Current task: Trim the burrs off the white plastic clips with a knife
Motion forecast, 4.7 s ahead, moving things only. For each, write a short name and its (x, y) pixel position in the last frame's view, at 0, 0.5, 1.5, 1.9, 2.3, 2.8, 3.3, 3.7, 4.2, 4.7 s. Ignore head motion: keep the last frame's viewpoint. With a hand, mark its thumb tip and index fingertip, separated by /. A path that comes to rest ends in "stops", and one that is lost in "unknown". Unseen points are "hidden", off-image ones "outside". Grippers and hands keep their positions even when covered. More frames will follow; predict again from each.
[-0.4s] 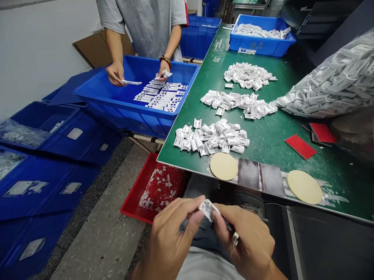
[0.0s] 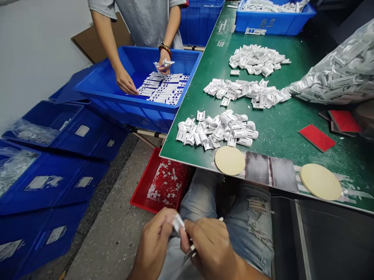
utility knife: (202, 243) (228, 225) (244, 230) (251, 238) (250, 236) (239, 228) (241, 232) (275, 205) (290, 236) (246, 217)
white plastic clip: (178, 223) (202, 208) (229, 223) (227, 214) (229, 225) (231, 231) (233, 226) hidden hidden hidden
white plastic clip: (225, 102) (225, 102) (225, 102) (225, 102) (225, 102) (225, 102) (225, 102) (225, 102) (228, 103) (221, 200)
left hand: (168, 207)/(173, 217) (203, 205)/(203, 196) (244, 218)/(232, 208) (234, 212)/(228, 203) (230, 208)/(232, 214) (235, 210)/(234, 222) (236, 212)/(235, 223) (238, 123)/(235, 121) (234, 98)/(231, 93) (215, 190)/(222, 188)
right hand: (187, 235)/(181, 233) (211, 215)/(211, 221) (230, 238)/(254, 236) (241, 257)/(249, 245) (238, 241)/(234, 229) (229, 246)/(247, 232) (229, 241)/(246, 236) (265, 210)/(252, 204) (281, 223)/(260, 221) (218, 213)/(214, 205)

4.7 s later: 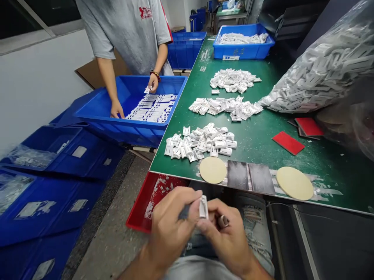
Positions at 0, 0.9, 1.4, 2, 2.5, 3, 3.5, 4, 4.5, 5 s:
utility knife: (223, 222) (209, 234) (224, 240) (223, 233) (223, 240) (227, 230) (218, 238) (218, 238) (227, 257) (264, 227)
white plastic clip: (203, 208) (192, 218) (207, 227) (208, 226) (209, 224) (209, 225) (206, 234) (208, 232) (214, 226) hidden
left hand: (194, 198)/(200, 195) (190, 214)/(190, 209) (209, 220)/(210, 214) (211, 219)/(211, 216) (211, 217)/(210, 214) (209, 218)/(215, 212) (206, 218)/(210, 230) (207, 216)/(211, 229) (211, 207)/(216, 215) (211, 110)/(210, 109)
right hand: (198, 220)/(196, 213) (195, 228)/(193, 225) (209, 253)/(233, 247) (209, 244)/(235, 243) (210, 247)/(235, 247) (213, 229)/(216, 255) (205, 255)/(224, 241) (208, 250)/(227, 244) (221, 279)/(231, 269) (267, 211)/(246, 212)

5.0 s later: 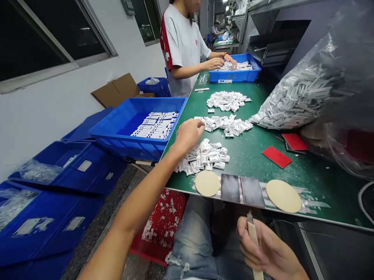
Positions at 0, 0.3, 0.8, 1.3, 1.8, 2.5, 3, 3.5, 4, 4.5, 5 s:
utility knife: (253, 240) (254, 247) (242, 240) (206, 245) (198, 249) (205, 251) (205, 246) (205, 248) (213, 245) (211, 243) (206, 245)
white plastic clip: hidden hidden (203, 143) (187, 230) (178, 243) (187, 235) (192, 241) (193, 240) (196, 234) (194, 239) (196, 242)
left hand: (205, 129)/(204, 128) (206, 127)/(203, 123) (203, 152)/(207, 150) (180, 228)/(185, 225) (151, 223)/(152, 219) (194, 225)/(194, 223) (201, 229)/(199, 232) (201, 229)/(199, 232) (203, 228)/(199, 225) (196, 221)/(200, 232) (197, 223)/(200, 237)
right hand: (254, 222)/(237, 225) (249, 226)/(241, 234) (237, 222)/(222, 215) (186, 237)/(182, 234) (179, 241)/(177, 249) (195, 263)/(208, 253) (191, 259)/(217, 255) (193, 259)/(219, 258) (198, 264)/(209, 264) (198, 260)/(202, 243) (193, 257)/(216, 251)

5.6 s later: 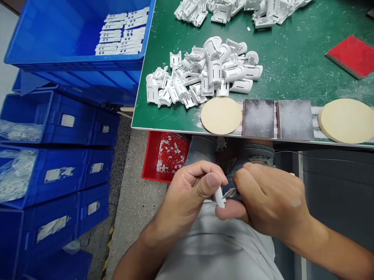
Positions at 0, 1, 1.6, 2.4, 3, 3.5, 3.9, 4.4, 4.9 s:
utility knife: (231, 193) (265, 208) (289, 186) (261, 184) (193, 210) (220, 174) (230, 199) (232, 193) (232, 197)
white plastic clip: (220, 197) (221, 177) hidden hidden hidden hidden hidden hidden hidden
white plastic clip: hidden hidden hidden (222, 175) (177, 199) (183, 168) (208, 189) (213, 194) (213, 192)
left hand: (221, 171)/(223, 186) (219, 163)/(220, 170) (194, 7)/(195, 16) (209, 191)/(219, 181) (147, 175)/(155, 179) (186, 163)/(189, 154) (214, 180)/(213, 173) (219, 188)/(217, 178) (220, 184)/(216, 176)
right hand: (217, 213)/(244, 197) (271, 231)/(256, 208) (293, 174)/(247, 166) (221, 177)/(211, 170) (184, 201)/(174, 195) (209, 180)/(204, 160) (213, 220)/(245, 205) (217, 212)/(247, 201) (217, 214)/(249, 204)

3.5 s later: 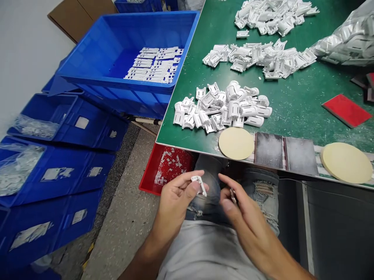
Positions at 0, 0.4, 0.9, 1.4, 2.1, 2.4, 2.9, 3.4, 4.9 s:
utility knife: (233, 196) (246, 222) (247, 217) (248, 221) (260, 221) (264, 226) (247, 223) (246, 228) (278, 203)
white plastic clip: (199, 185) (226, 210) (230, 215) (231, 214) (235, 204) (228, 217) (237, 231) (238, 229) hidden
left hand: (203, 182)/(204, 172) (233, 202)/(230, 195) (237, 210)/(234, 200) (238, 206)/(232, 198) (242, 206)/(240, 194) (225, 191)/(241, 208) (233, 200)/(240, 231) (235, 199)/(242, 230) (236, 37)/(238, 24)
right hand: (223, 201)/(218, 180) (232, 242)/(259, 231) (236, 234)/(261, 227) (237, 235)/(263, 231) (236, 227)/(245, 236) (245, 229)/(239, 227) (234, 249)/(254, 228) (232, 247)/(256, 232) (261, 200)/(242, 189)

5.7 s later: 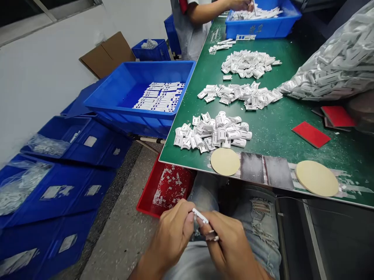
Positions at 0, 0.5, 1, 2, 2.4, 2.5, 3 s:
utility knife: (212, 236) (218, 219) (232, 227) (233, 227) (233, 234) (234, 237) (246, 231)
white plastic clip: (200, 216) (201, 208) (210, 214) (220, 222) (220, 221) (221, 223) (224, 225)
left hand: (194, 217)/(199, 222) (187, 207)/(188, 191) (213, 199)/(214, 199) (222, 206)/(220, 206) (221, 205)/(220, 205) (222, 205)/(221, 205) (223, 207)/(226, 214)
right hand: (204, 224)/(195, 227) (201, 211)/(199, 232) (230, 228)/(227, 222) (220, 241)/(245, 236) (222, 241)/(246, 240) (223, 245)/(247, 245) (230, 230)/(235, 247)

